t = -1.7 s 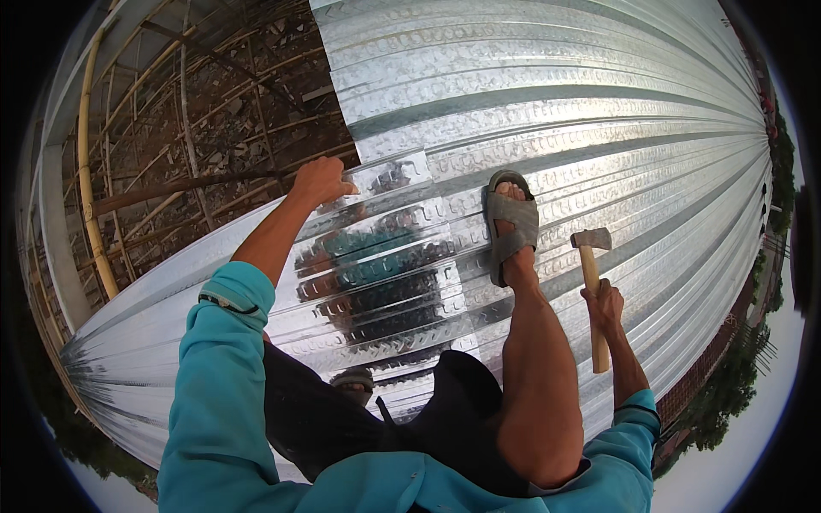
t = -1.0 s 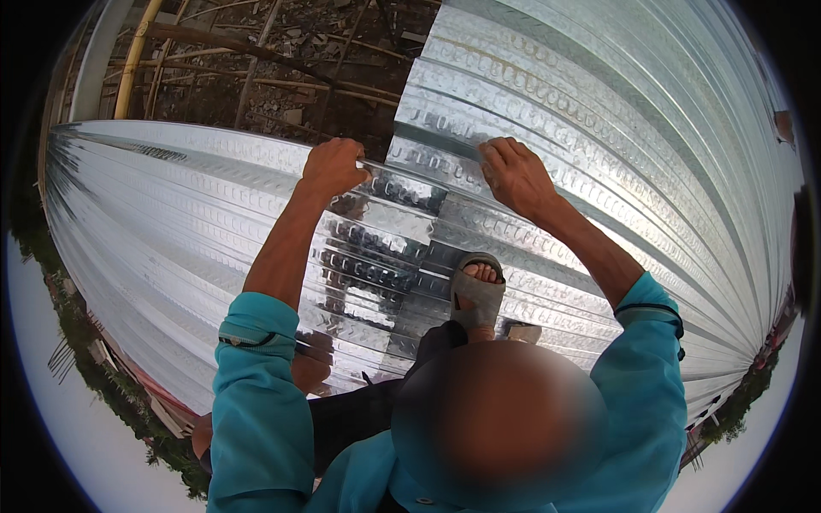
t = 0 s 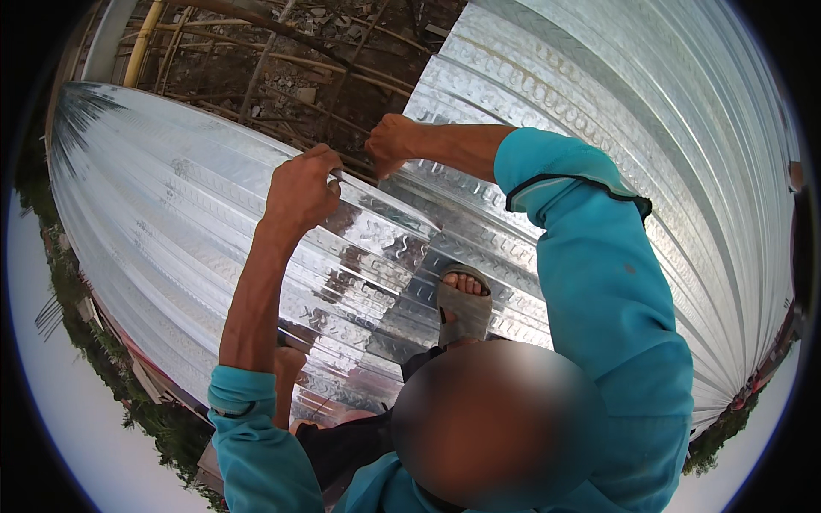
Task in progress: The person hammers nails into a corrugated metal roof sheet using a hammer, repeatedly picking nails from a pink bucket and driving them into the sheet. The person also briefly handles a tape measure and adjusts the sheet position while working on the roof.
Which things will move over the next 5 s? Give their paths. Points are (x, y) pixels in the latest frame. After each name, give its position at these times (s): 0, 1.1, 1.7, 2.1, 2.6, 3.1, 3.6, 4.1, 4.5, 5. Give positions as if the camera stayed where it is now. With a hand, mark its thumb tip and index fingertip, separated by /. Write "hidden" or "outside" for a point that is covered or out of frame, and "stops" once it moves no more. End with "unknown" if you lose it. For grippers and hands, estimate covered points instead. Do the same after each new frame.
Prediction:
shiny corrugated metal sheet: (224, 237) (220, 244) (236, 246) (249, 239) (275, 240) (259, 209) stops
left hand: (329, 183)/(336, 171) (333, 191)/(333, 178) (345, 192)/(344, 179) (353, 185)/(355, 167) (365, 170)/(364, 155) (363, 183)/(360, 172) (356, 201)/(356, 190) (370, 172)/(368, 161) (460, 118)/(459, 105) (390, 240)/(391, 233)
right hand: (385, 175)/(391, 159) (368, 168)/(389, 160) (381, 169)/(393, 163) (379, 166)/(396, 158) (385, 166)/(400, 159) (384, 127)/(384, 124) (419, 210)/(424, 179) (505, 149)/(529, 129) (470, 150)/(502, 123) (476, 151)/(505, 124)

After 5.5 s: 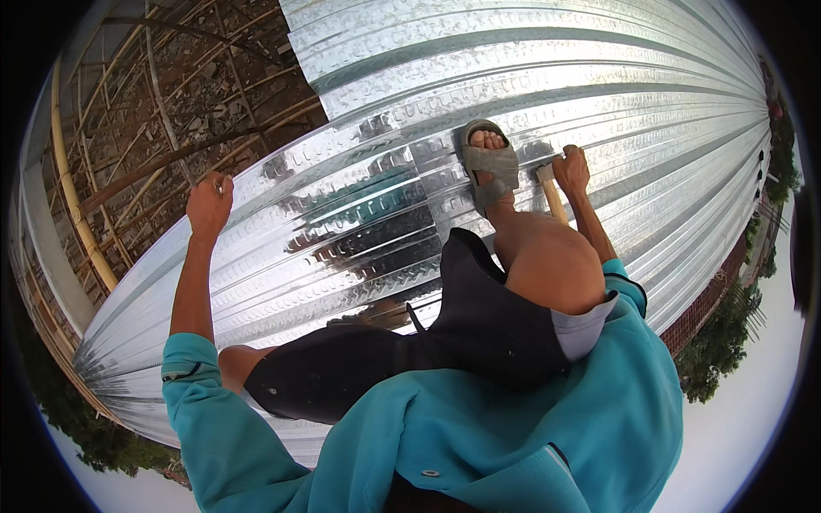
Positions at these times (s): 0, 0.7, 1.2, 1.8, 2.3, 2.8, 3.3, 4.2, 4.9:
hatchet with wooden handle: (553, 192) (630, 205) hidden hidden hidden outside outside (414, 511) (442, 350)
left hand: (227, 182)/(222, 185) (186, 357)/(204, 345) outside (564, 494)/(562, 471) (579, 486)/(580, 470) outside (498, 508)/(485, 485) outside (398, 364)/(397, 355)
right hand: (552, 153)/(556, 145) (597, 199)/(607, 190) unknown

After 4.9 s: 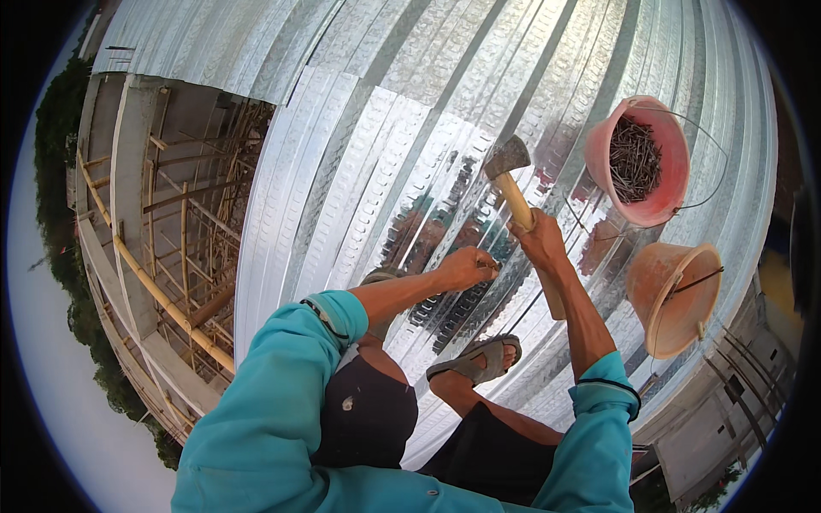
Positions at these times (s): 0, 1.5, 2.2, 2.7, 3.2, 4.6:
hatchet with wooden handle: (522, 212) (529, 227) (516, 212) (505, 198) (461, 150) (437, 125)
steel nail: (496, 267) (472, 269) (427, 115) (425, 110) (431, 113) (432, 112)
left hand: (496, 275)/(493, 268) (460, 268)/(463, 263) (423, 116)/(422, 110) (423, 109)/(423, 102) (429, 112)/(428, 104) (425, 119)/(429, 108)
right hand: (510, 226)/(524, 222) (513, 238)/(524, 238) (502, 223)/(509, 227) (489, 210)/(508, 189) (448, 159)/(471, 136) (427, 140)/(450, 113)

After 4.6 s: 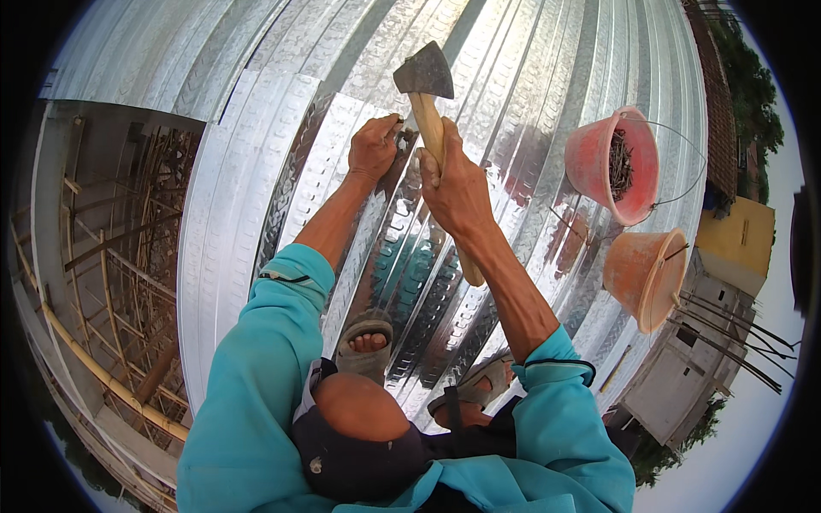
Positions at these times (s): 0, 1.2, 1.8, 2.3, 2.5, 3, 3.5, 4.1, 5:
hatchet with wooden handle: (434, 139) (484, 206) (464, 222) (477, 257) (477, 259) (472, 266) stops
left hand: (393, 131)/(397, 119) (399, 122)/(397, 119) (396, 119)/(398, 119) (400, 118)/(400, 115) (399, 118)/(401, 112) (395, 120)/(395, 110) (393, 110)/(387, 117) (403, 99)/(397, 100) (526, 118)/(534, 99)
right hand: (423, 157)/(447, 124) (470, 210)/(483, 196) (465, 232)/(477, 216) (469, 264)/(480, 248) (464, 265)/(474, 251) (460, 273)/(472, 258) (458, 268)/(467, 256) stops

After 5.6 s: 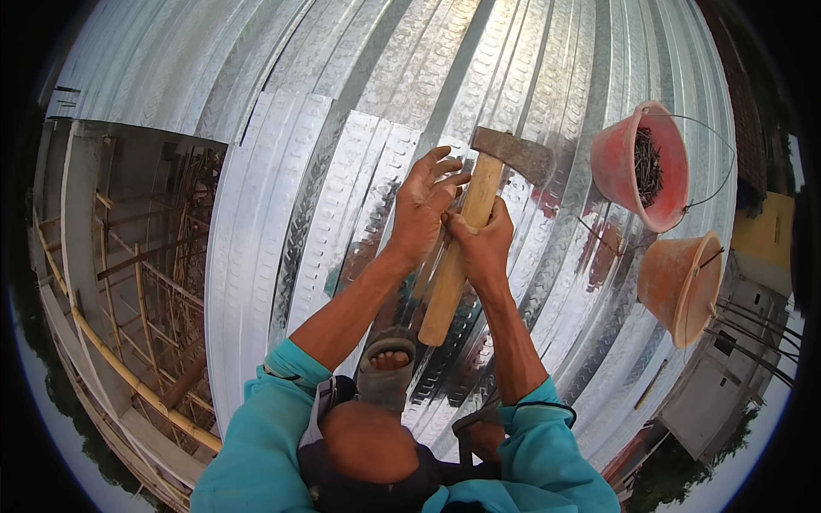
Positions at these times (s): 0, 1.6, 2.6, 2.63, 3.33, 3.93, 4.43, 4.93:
hatchet with wooden handle: (476, 212) (431, 175) (377, 179) (372, 174) (392, 181) (373, 160) (385, 186) (377, 170)
steel nail: (448, 213) (400, 143) (420, 148) stops
left hand: (455, 183)/(454, 160) (416, 144)/(416, 140) (382, 170)/(384, 138) stops
right hand: (449, 212)/(471, 196) (423, 192)/(437, 149) (360, 196)/(391, 162) (353, 197)/(383, 161) (373, 188)/(404, 158) (359, 192)/(393, 155) stops

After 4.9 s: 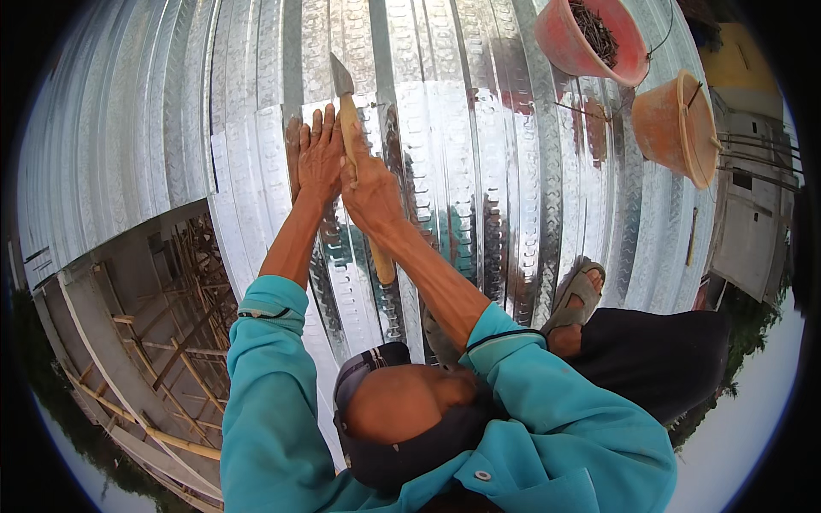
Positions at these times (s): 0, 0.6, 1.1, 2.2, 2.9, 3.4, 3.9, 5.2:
hatchet with wooden handle: (355, 144) (375, 153) (371, 138) (358, 139) (404, 134) (700, 95) (705, 206) outside
pink bucket of nails: (591, 36) (591, 36) (591, 36) (591, 36) (591, 36) (591, 36) (589, 27) (733, 228)
orange bucket: (675, 127) (675, 127) (675, 127) (675, 127) (675, 127) (675, 127) (671, 120) (612, 500)
left hand: (355, 148)/(346, 113) (355, 141)/(344, 111) (354, 140)/(342, 111) (349, 142)/(338, 112) (343, 143)/(328, 113) outside (614, 34)/(589, 15) (764, 239)/(759, 233)
right hand: (351, 167)/(368, 126) (358, 160)/(377, 125) (354, 151)/(376, 113) (350, 154)/(373, 112) (390, 159)/(412, 131) (693, 95)/(694, 100) (712, 187)/(701, 191) outside

